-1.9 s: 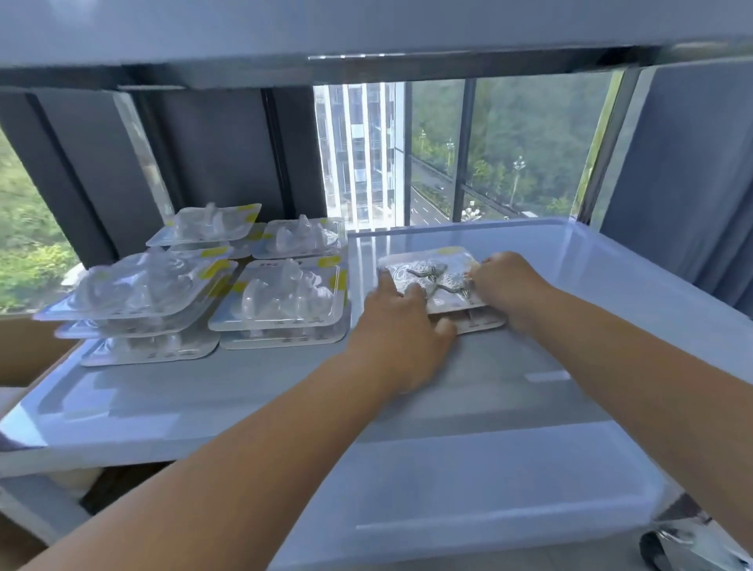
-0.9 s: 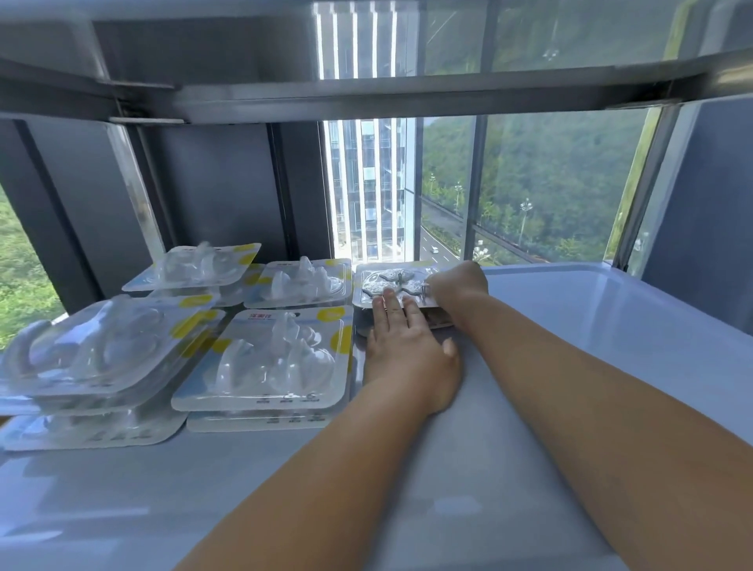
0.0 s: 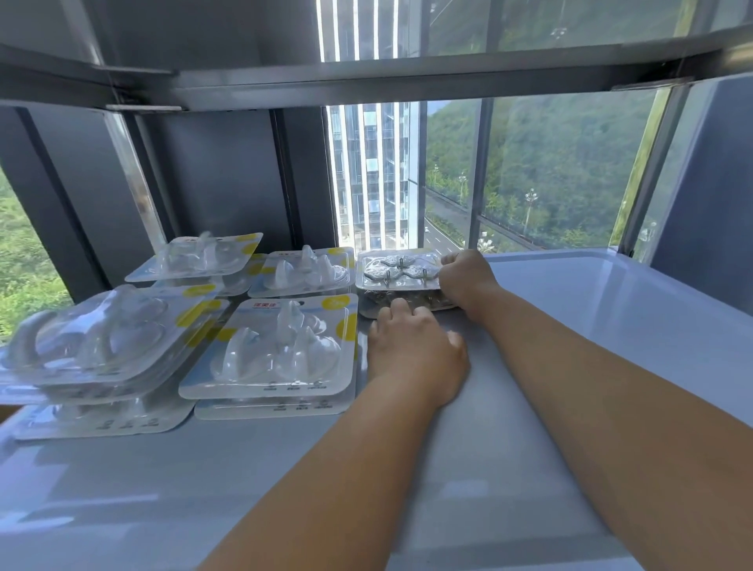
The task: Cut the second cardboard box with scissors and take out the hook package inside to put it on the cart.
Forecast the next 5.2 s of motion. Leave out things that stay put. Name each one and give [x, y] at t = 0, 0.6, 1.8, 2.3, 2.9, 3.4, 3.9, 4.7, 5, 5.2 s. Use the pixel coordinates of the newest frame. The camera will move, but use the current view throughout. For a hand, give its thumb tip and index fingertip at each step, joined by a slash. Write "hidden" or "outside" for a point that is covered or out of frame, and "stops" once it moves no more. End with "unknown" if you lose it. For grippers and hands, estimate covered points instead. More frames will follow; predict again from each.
left hand: [448, 322]/[421, 319] [401, 331]/[390, 338] outside outside outside outside outside outside outside outside
right hand: [453, 281]/[449, 272] [419, 287]/[411, 287] outside outside outside outside outside outside outside outside

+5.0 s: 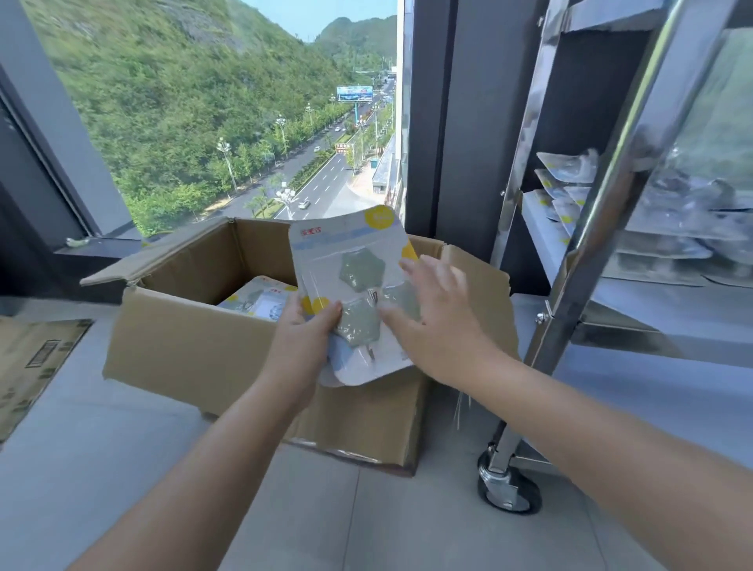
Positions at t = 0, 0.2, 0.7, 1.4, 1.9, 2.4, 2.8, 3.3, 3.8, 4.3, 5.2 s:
green hexagon hook packs: [358, 297] [387, 360] outside outside outside outside outside outside stops
left hand: [339, 299]/[336, 279] [341, 349]/[348, 328] [646, 488]/[661, 485] outside unknown
right hand: [377, 296]/[397, 250] [406, 335]/[401, 325] outside/[724, 451] outside unknown

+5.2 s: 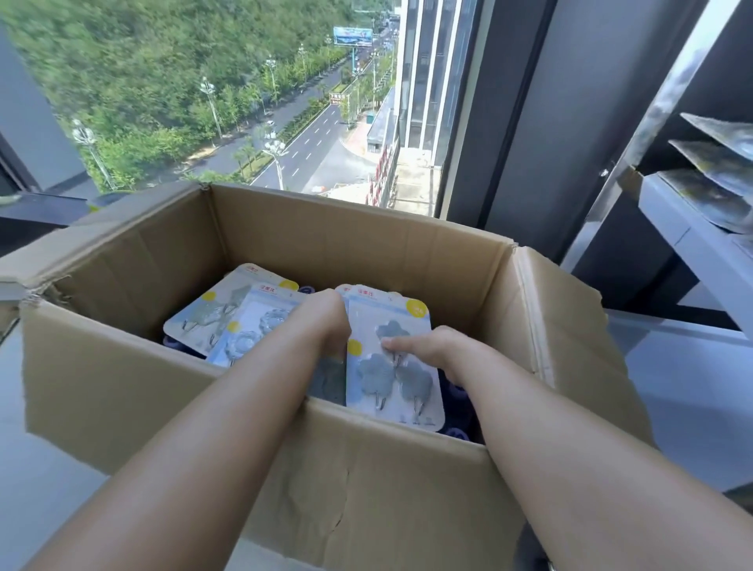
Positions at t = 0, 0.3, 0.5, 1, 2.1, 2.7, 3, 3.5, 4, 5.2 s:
blue flower hook packs: [391, 359] [387, 309] [380, 296] [486, 362] hidden hidden hidden outside outside hidden
left hand: [336, 327]/[330, 326] [328, 265]/[328, 269] [332, 236]/[342, 248] [442, 281]/[406, 247] unknown
right hand: [377, 340]/[412, 345] [395, 285]/[412, 297] [389, 268]/[408, 284] [486, 288]/[498, 293] unknown

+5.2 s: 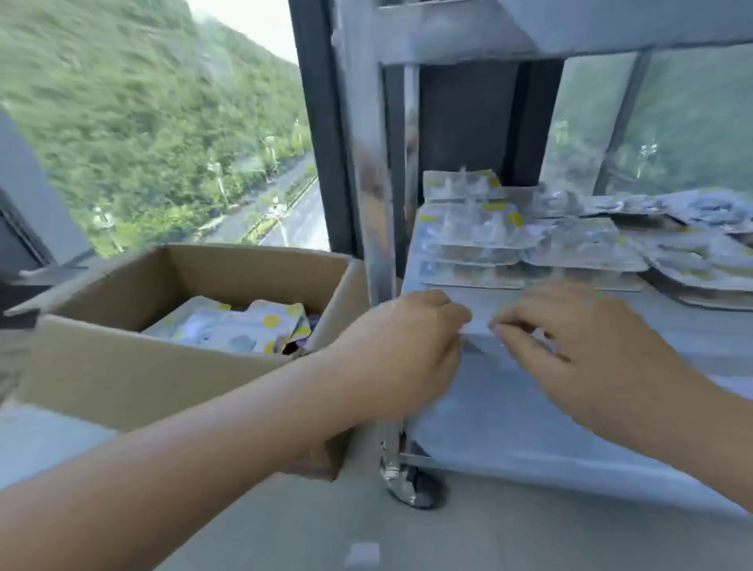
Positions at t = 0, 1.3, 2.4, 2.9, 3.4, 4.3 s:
blue flower hook packs: [268, 327] [248, 328] [254, 295] [249, 276] [245, 285] [646, 427]
left hand: [456, 327]/[456, 326] [238, 295]/[234, 297] [232, 281]/[237, 285] [218, 265]/[228, 272] [229, 287]/[245, 292] [577, 395]/[594, 425]
right hand: [494, 320]/[497, 345] [274, 306]/[272, 305] [302, 278]/[305, 283] [305, 257]/[295, 262] [297, 252]/[316, 250] [663, 365]/[651, 319]

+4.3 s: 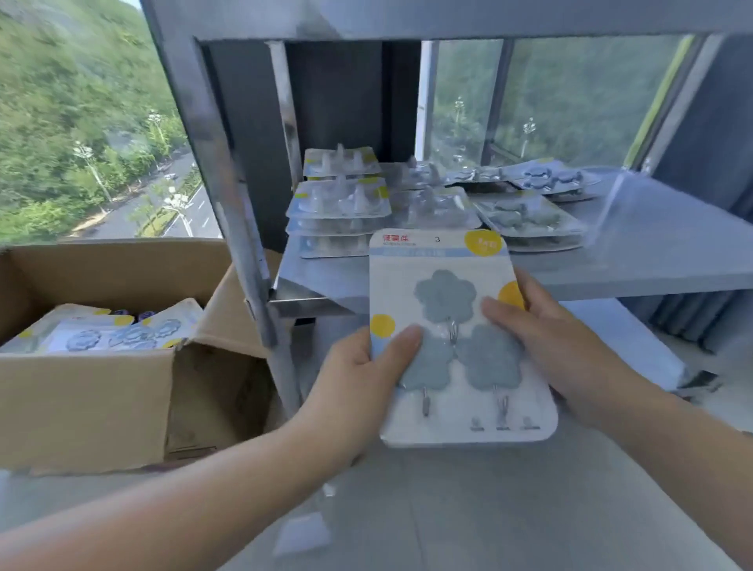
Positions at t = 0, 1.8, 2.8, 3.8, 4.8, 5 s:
blue flower hook packs: [456, 338] [618, 217] hidden hidden hidden hidden
blue round sunflower hook packs: [118, 336] [118, 336] [118, 336] [127, 346] [150, 308] [138, 293]
left hand: [416, 324]/[431, 346] [629, 246]/[608, 205] [213, 331]/[219, 331] [57, 322]/[49, 325] [78, 300]/[81, 308] [83, 278]/[91, 277]
right hand: [479, 293]/[475, 261] [648, 212]/[638, 215] [230, 327]/[246, 336] [155, 327]/[152, 330] [180, 291]/[173, 288] [149, 280]/[142, 276]

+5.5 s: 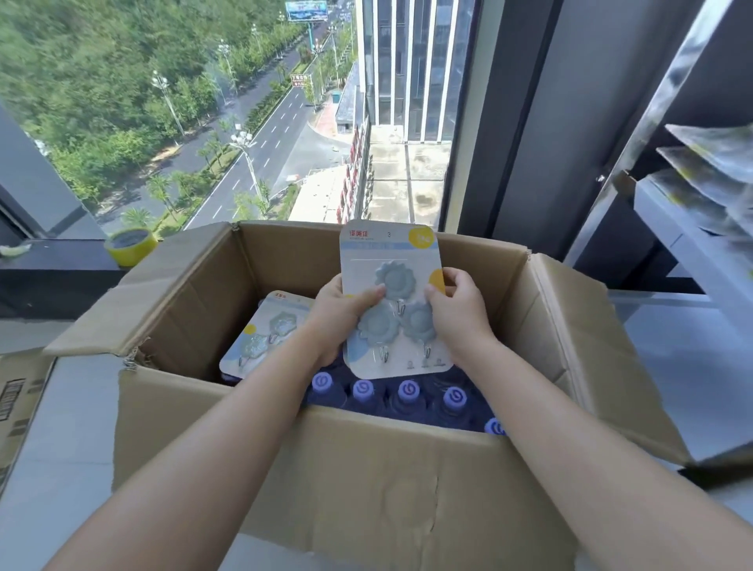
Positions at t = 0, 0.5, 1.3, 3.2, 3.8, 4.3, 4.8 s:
blue round sunflower hook packs: [394, 299] [632, 411] hidden outside outside outside hidden
left hand: [383, 290]/[379, 278] [561, 358]/[548, 347] outside outside outside outside outside
right hand: [429, 281]/[432, 268] [644, 380]/[648, 413] outside outside outside outside outside

